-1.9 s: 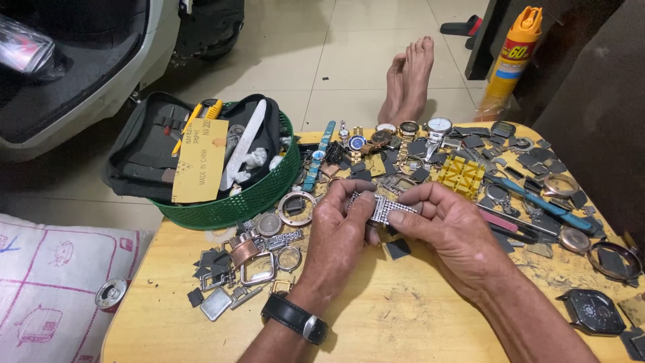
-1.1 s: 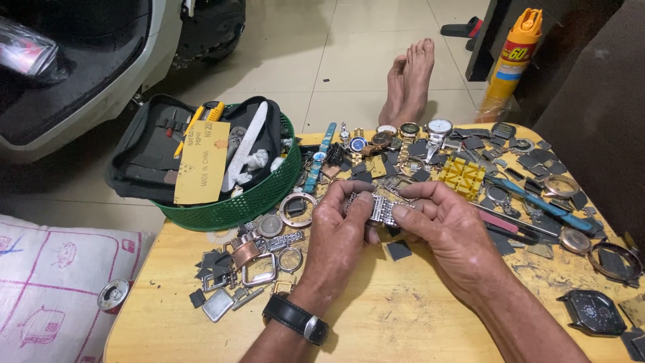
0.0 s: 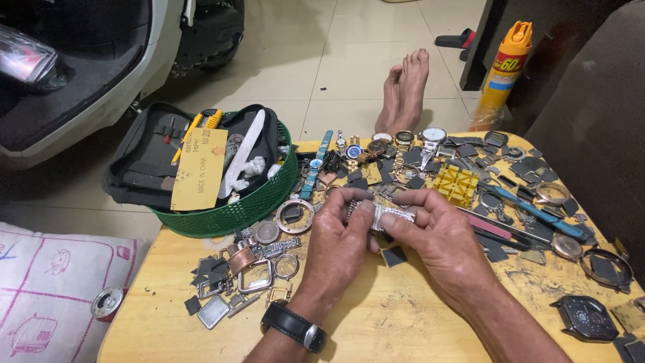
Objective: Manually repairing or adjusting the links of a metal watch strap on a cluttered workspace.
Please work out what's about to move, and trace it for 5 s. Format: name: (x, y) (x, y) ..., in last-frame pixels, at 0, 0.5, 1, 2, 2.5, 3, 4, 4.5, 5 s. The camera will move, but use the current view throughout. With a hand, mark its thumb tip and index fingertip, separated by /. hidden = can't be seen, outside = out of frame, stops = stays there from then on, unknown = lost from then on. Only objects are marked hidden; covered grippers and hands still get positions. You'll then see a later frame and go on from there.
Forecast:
right hand: (393, 223)/(394, 198) (398, 219)/(400, 200) (400, 218)/(404, 198) (400, 220)/(403, 202) (393, 228)/(394, 206) (400, 214)/(403, 208) (404, 220)/(401, 201) (411, 212)/(412, 202) (405, 222)/(404, 198)

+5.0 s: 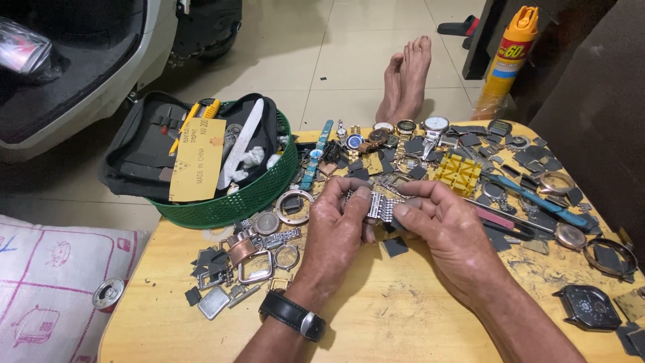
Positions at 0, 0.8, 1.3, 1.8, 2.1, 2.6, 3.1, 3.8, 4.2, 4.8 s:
right hand: (402, 212)/(402, 189) (406, 204)/(406, 195) (409, 200)/(409, 189) (406, 206)/(397, 195) (402, 208)/(394, 197) (403, 207)/(395, 203) (400, 220)/(402, 191) (403, 208)/(404, 192) (398, 208)/(408, 188) (400, 201)/(397, 186)

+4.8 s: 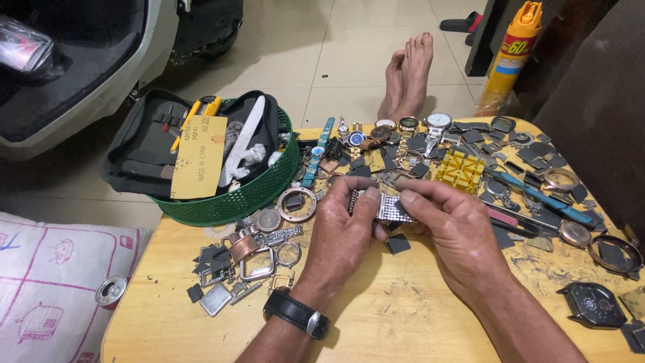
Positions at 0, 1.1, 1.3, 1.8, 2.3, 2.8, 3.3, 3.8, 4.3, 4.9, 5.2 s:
left hand: (369, 192)/(374, 184) (376, 196)/(378, 185) (371, 191)/(374, 182) (397, 207)/(378, 180) (389, 212)/(375, 185) (382, 204)/(374, 181) (377, 197)/(377, 188) (379, 198)/(378, 188) stops
right hand: (402, 197)/(399, 182) (401, 205)/(407, 181) (407, 201)/(412, 186) (405, 206)/(403, 192) (406, 202)/(406, 192) (406, 205)/(404, 186) (407, 206)/(404, 187) (402, 203)/(402, 189) (400, 207)/(400, 186) (396, 213)/(401, 183) (399, 210)/(408, 180)

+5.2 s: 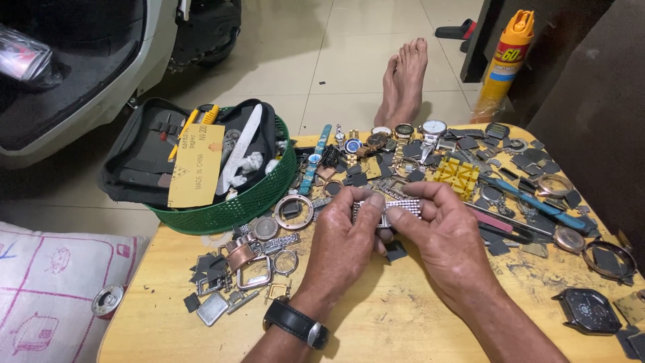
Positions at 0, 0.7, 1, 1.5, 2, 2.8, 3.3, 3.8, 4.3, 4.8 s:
right hand: (398, 218)/(407, 188) (392, 219)/(402, 187) (393, 219)/(403, 188) (406, 204)/(409, 192) (398, 215)/(407, 190) (400, 208)/(397, 198) (400, 218)/(405, 190) (402, 214)/(405, 193) (407, 203)/(406, 194) (396, 215)/(397, 192)

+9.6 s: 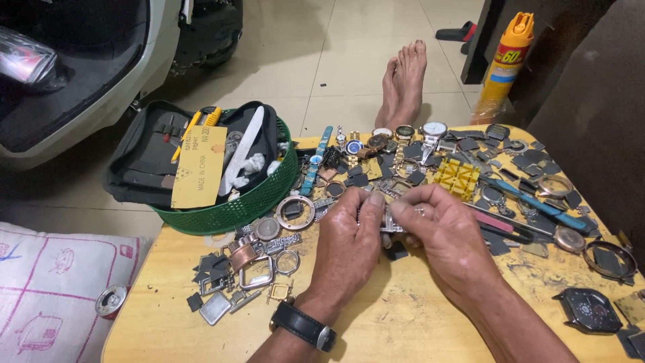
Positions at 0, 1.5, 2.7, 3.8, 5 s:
left hand: (379, 201)/(384, 217) (383, 203)/(390, 212) (372, 202)/(377, 201) stops

